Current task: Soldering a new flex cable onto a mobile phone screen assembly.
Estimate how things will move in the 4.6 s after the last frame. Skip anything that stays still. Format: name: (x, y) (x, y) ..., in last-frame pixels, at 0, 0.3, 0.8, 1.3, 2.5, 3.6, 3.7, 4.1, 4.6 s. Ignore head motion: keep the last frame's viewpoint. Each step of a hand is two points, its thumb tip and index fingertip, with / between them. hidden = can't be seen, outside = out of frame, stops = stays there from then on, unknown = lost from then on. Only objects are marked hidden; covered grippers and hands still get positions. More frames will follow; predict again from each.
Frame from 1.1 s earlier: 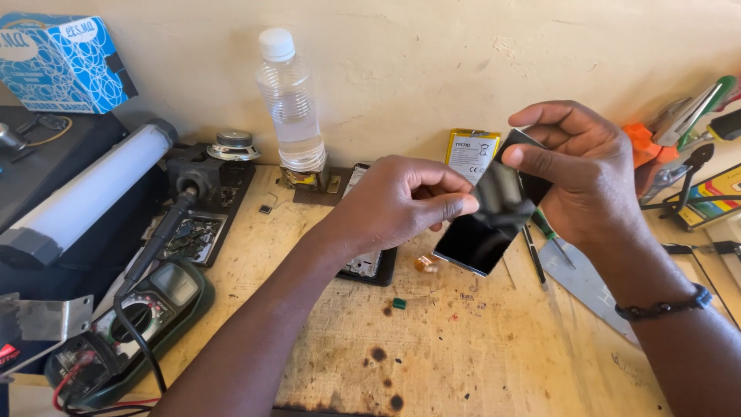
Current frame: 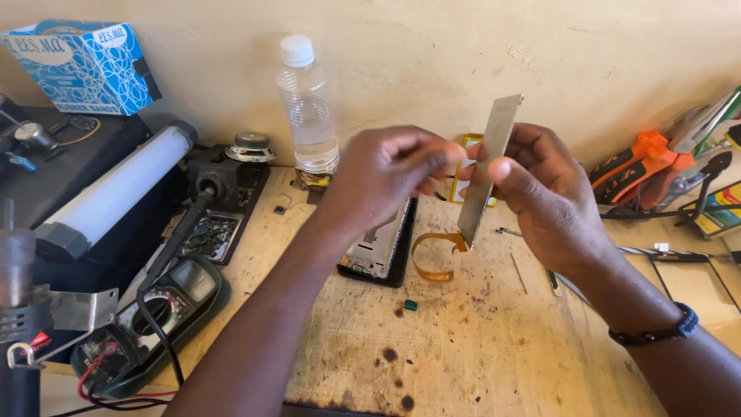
phone screen with orange flex cable: (487, 171) (511, 155) (516, 151) (546, 139) (524, 163) (588, 127) (589, 126) (569, 129) (573, 126)
phone midframe with silver plate and black rim: (380, 237) (380, 237) (399, 228) (402, 188) (299, 186) (378, 210) (373, 211) (374, 214) (379, 211)
left hand: (455, 159)/(450, 160) (423, 188)/(382, 177) (415, 203)/(380, 181) (419, 131)/(422, 115) (372, 120)/(383, 129) (455, 172)/(454, 159) (452, 172)/(449, 158) (456, 175)/(449, 162) (449, 179)/(443, 157)
right hand: (499, 166)/(491, 136) (513, 153)/(518, 125) (518, 148)/(526, 122) (554, 132)/(561, 108) (496, 189)/(553, 127) (580, 135)/(617, 83) (578, 137)/(616, 82) (559, 140)/(604, 95) (560, 143)/(609, 92)

